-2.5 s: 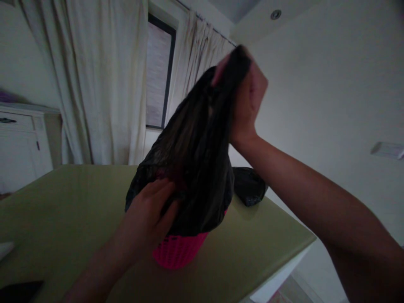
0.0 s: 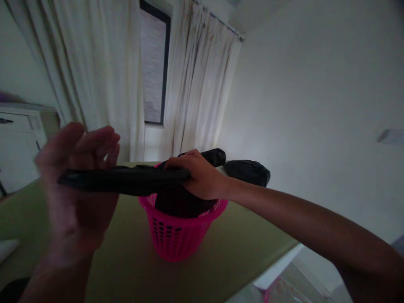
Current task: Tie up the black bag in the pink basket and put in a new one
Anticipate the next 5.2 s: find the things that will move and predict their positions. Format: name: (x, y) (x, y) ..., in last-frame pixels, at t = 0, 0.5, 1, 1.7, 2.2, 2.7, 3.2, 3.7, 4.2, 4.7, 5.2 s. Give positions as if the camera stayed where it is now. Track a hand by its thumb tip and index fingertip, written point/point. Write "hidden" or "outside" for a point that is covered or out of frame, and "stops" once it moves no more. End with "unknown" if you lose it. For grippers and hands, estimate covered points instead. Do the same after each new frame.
filled black trash bag: (182, 192) (175, 204) (177, 183) (185, 179) (183, 171) (177, 189) (172, 210) (151, 198) (153, 203) (176, 198) (185, 203)
left hand: (88, 243)/(81, 128) (158, 172)/(170, 174) (129, 167)/(129, 167) (156, 169)/(148, 156) (148, 178)/(156, 177) (126, 167)/(149, 150) (172, 189)/(166, 163) (152, 156)/(154, 158) unknown
right hand: (180, 179)/(164, 178) (156, 198)/(160, 186) (221, 135)/(212, 130) (232, 124)/(230, 138) (207, 129)/(194, 106) (175, 139)/(176, 143) (141, 179)/(160, 130) (147, 238)/(130, 145) (150, 222)/(120, 190) (151, 162)/(162, 156) (176, 179)/(169, 183)

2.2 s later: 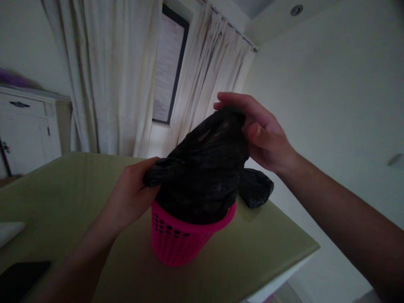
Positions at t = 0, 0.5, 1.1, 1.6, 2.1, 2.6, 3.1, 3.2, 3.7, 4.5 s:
filled black trash bag: (202, 173) (194, 190) (187, 211) (169, 196) (173, 202) (190, 199) (197, 206) (198, 206) (196, 210) (188, 208)
left hand: (162, 176)/(169, 175) (155, 163)/(169, 148) (189, 190)/(183, 163) (173, 154)/(171, 156) unknown
right hand: (242, 134)/(223, 109) (196, 139)/(193, 144) (160, 176)/(178, 129) (165, 237)/(153, 140) (166, 221)/(142, 185) (169, 160)/(178, 155) (189, 180)/(182, 183) (190, 183)/(182, 187) (189, 201)/(183, 205) (173, 198)/(154, 184)

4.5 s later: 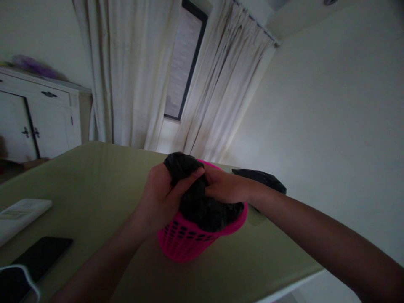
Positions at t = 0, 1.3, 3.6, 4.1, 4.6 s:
filled black trash bag: (202, 206) (191, 192) (255, 207) stops
empty black trash bag: (265, 180) (265, 180) (262, 184) (258, 184) (254, 182)
pink plastic basket: (191, 235) (191, 235) (196, 202) (197, 200) (197, 199)
left hand: (202, 168)/(198, 176) (166, 145)/(165, 162) (205, 238)/(192, 232) unknown
right hand: (187, 195)/(169, 179) (205, 207)/(215, 215) (270, 188)/(282, 186) (274, 190)/(275, 189) (265, 184)/(267, 183)

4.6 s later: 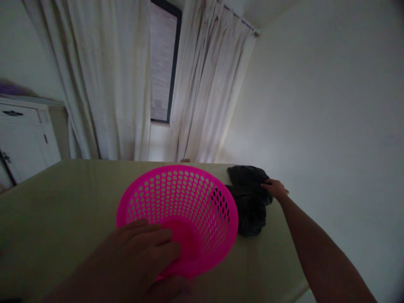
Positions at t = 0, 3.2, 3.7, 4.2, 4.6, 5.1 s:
empty black trash bag: (251, 179) (113, 195) (186, 183) (189, 205) (184, 214) (173, 223)
pink plastic basket: (179, 221) outside stops
right hand: (263, 181)/(265, 179) (187, 162)/(192, 146) (226, 132)/(233, 124) (227, 164)/(224, 167) (214, 181)/(212, 175) (192, 206)/(195, 206)

